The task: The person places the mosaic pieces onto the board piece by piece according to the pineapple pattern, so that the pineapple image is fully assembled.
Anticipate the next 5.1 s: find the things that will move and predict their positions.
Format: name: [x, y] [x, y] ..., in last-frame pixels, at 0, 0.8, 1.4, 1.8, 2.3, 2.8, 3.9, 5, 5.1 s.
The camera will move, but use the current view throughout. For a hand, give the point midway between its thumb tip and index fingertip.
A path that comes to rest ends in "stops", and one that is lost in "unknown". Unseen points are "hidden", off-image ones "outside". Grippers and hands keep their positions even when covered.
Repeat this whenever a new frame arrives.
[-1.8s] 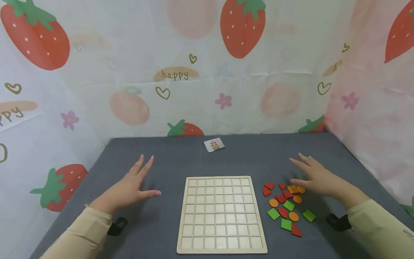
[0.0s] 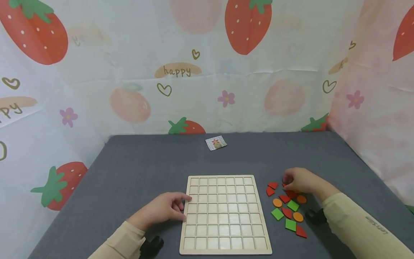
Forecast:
red triangle tile: [285, 186] [284, 186] [282, 183] [262, 177] [231, 178] [222, 180] stops
left hand: [189, 203] [189, 207] [190, 215] [189, 216] stops
right hand: [276, 183] [276, 184] [274, 178] [257, 174] [228, 173] [220, 175] [223, 172] [266, 181] [267, 182]

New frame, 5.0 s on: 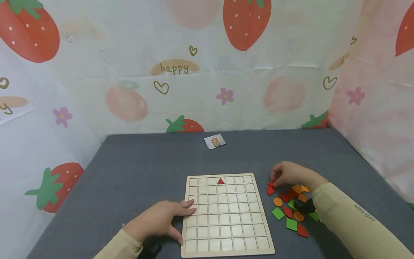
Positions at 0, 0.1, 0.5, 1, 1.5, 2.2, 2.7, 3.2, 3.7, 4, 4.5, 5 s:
red quarter-circle tile: [272, 184] [272, 184] [272, 184] [270, 184] [258, 178] [225, 184] [210, 187] [206, 189] [211, 190] [212, 190] stops
right hand: [266, 180] [267, 181] [267, 181] [265, 180] [252, 177] [223, 179] [207, 182] [205, 183] [209, 183] stops

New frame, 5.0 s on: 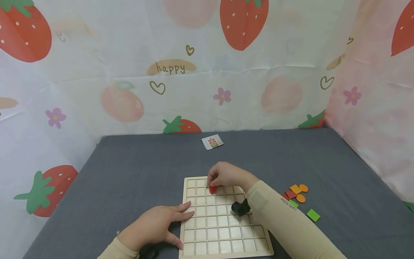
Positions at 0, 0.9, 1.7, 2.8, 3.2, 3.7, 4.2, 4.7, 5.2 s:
orange square tile: [295, 189] [295, 189] [295, 189] [295, 189] [295, 189] [295, 189] [295, 189] [297, 189] [281, 181]
right hand: [207, 181] [207, 185] [207, 186] [252, 173] [265, 186] [276, 188] [290, 184] [289, 185] [273, 178]

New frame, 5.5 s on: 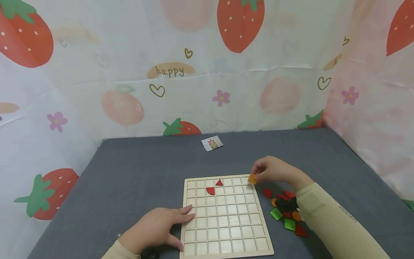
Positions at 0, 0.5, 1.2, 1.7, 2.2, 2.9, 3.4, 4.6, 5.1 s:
orange square tile: [252, 179] [225, 184] [219, 190] stops
right hand: [248, 175] [223, 178] [216, 184] [218, 182] [215, 179] [216, 180] [217, 176] [266, 185] [263, 189]

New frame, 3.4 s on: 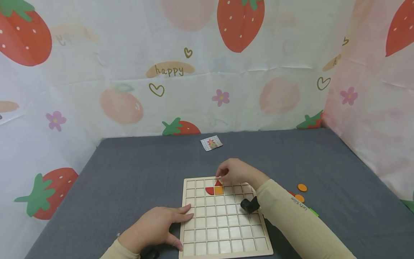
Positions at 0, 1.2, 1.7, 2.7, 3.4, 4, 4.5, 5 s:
red quarter-circle tile: [267, 193] [267, 193] [266, 193] [257, 187] [238, 186] [228, 189] stops
right hand: [216, 176] [265, 185] [262, 189] [254, 183] [236, 181] [227, 184] stops

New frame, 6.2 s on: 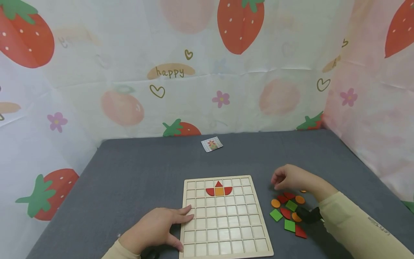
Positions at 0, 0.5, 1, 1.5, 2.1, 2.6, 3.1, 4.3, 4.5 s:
red wedge-shaped tile: [290, 196] [287, 195] [290, 196] [286, 192] [262, 182] [237, 190] [219, 193] [210, 203] [210, 203]
right hand: [266, 184] [278, 192] [282, 193] [278, 188] [260, 179] [236, 184] [220, 188] [210, 194] [211, 195]

